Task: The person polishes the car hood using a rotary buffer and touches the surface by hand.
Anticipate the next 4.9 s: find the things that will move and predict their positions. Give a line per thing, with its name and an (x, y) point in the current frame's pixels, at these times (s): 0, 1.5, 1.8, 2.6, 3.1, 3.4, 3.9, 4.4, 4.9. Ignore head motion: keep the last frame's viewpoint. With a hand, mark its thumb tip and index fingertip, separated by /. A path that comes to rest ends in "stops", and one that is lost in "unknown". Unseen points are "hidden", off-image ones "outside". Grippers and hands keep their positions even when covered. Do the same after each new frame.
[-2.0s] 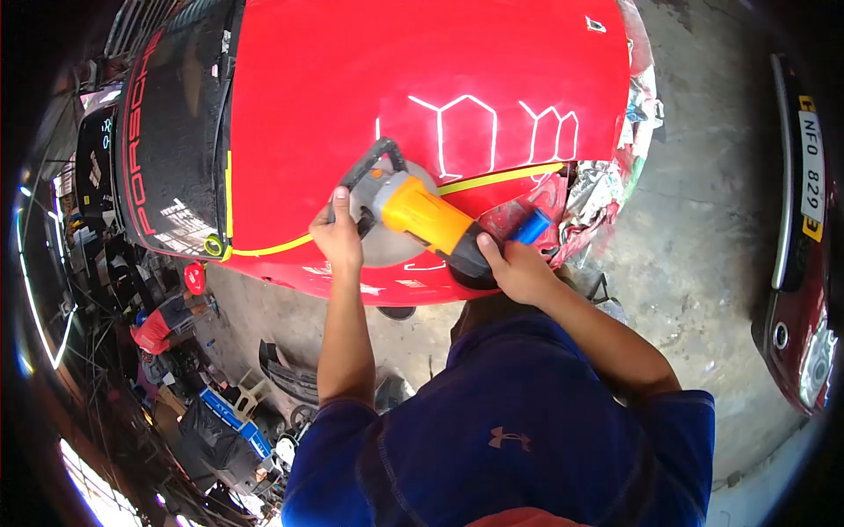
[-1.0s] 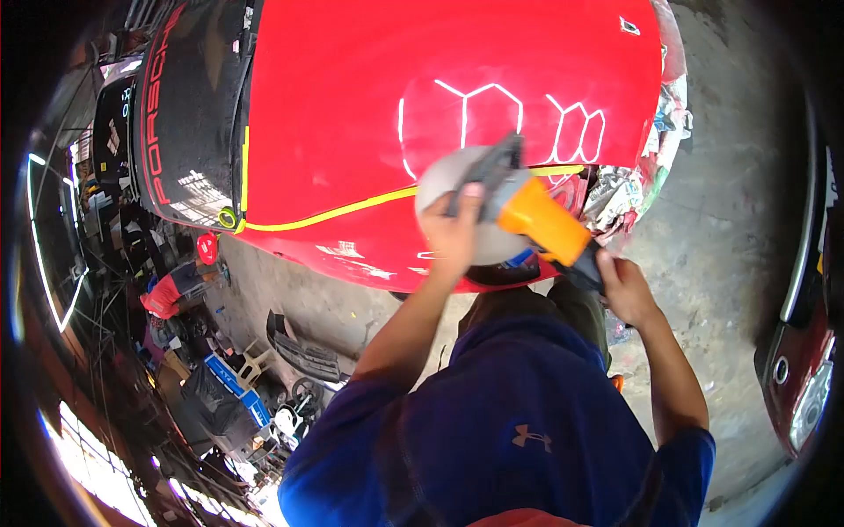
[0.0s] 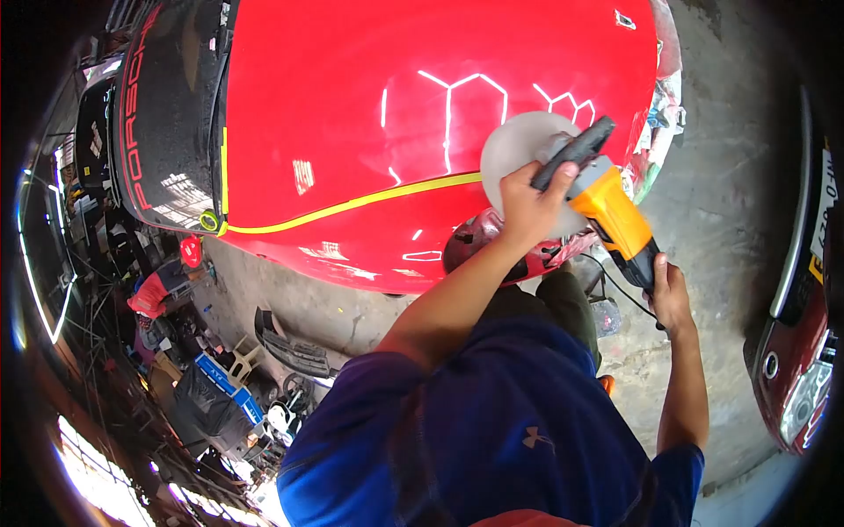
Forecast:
orange and black rotary buffer: (588, 191) (630, 171) (564, 162) (520, 141) (594, 145) (626, 152) (609, 179) (431, 169) (634, 191)
left hand: (573, 166)/(557, 183) (607, 157)/(599, 179) (511, 162)/(514, 186) (451, 160)/(464, 186) (539, 141)/(539, 166) (591, 140)/(580, 165) (587, 159)/(576, 177) (351, 201)/(381, 223) (620, 178)/(604, 200)
right hand: (661, 251)/(647, 281) (701, 220)/(697, 250) (650, 203)/(656, 225) (614, 169)/(632, 188) (673, 185)/(677, 210) (694, 204)/(693, 230) (679, 232)/(666, 260) (518, 173)/(554, 199) (696, 242)/(688, 266)

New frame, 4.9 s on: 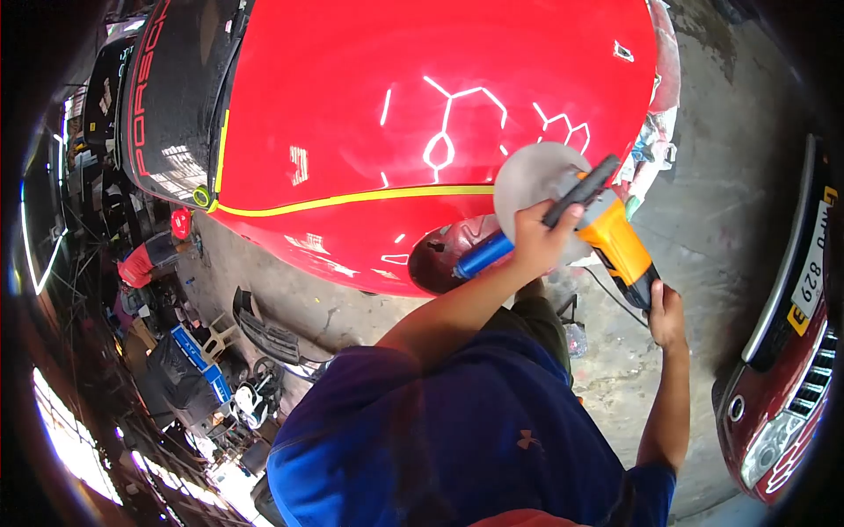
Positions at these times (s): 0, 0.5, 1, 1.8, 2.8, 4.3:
orange and black rotary buffer: (596, 221) (474, 221) (518, 222) (439, 222) (555, 239) (670, 202)
left hand: (578, 207)/(561, 227) (416, 200)/(423, 228) (477, 197)/(478, 208) (373, 201)/(384, 215) (553, 217)/(538, 217) (689, 177)/(663, 175)
right hand: (657, 278)/(649, 301) (559, 256)/(556, 278) (592, 272)/(591, 294) (515, 263)/(526, 286) (577, 307)/(568, 306) (677, 269)/(644, 290)

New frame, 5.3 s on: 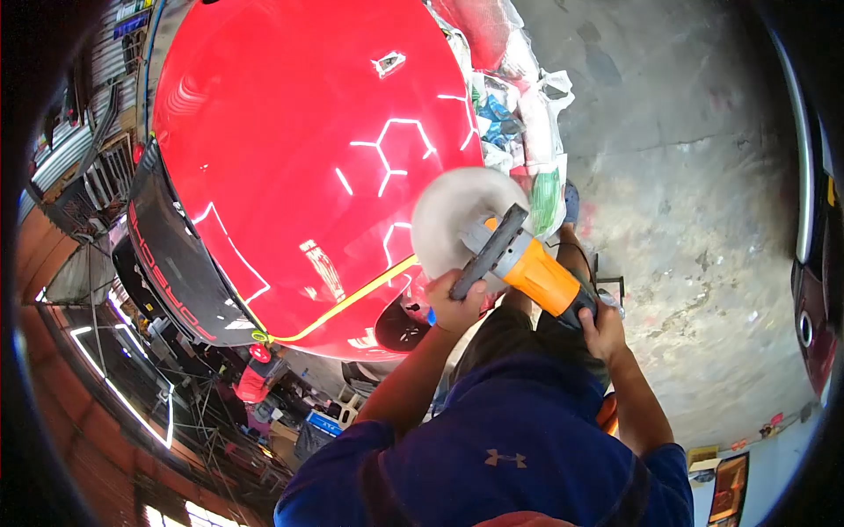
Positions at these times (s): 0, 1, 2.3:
orange and black rotary buffer: (514, 260) (515, 182) (524, 262)
left hand: (485, 279)/(467, 288) (481, 177)/(459, 201) (502, 285)/(477, 289)
right hand: (578, 310)/(587, 302) (596, 241)/(594, 264) (587, 305)/(589, 295)

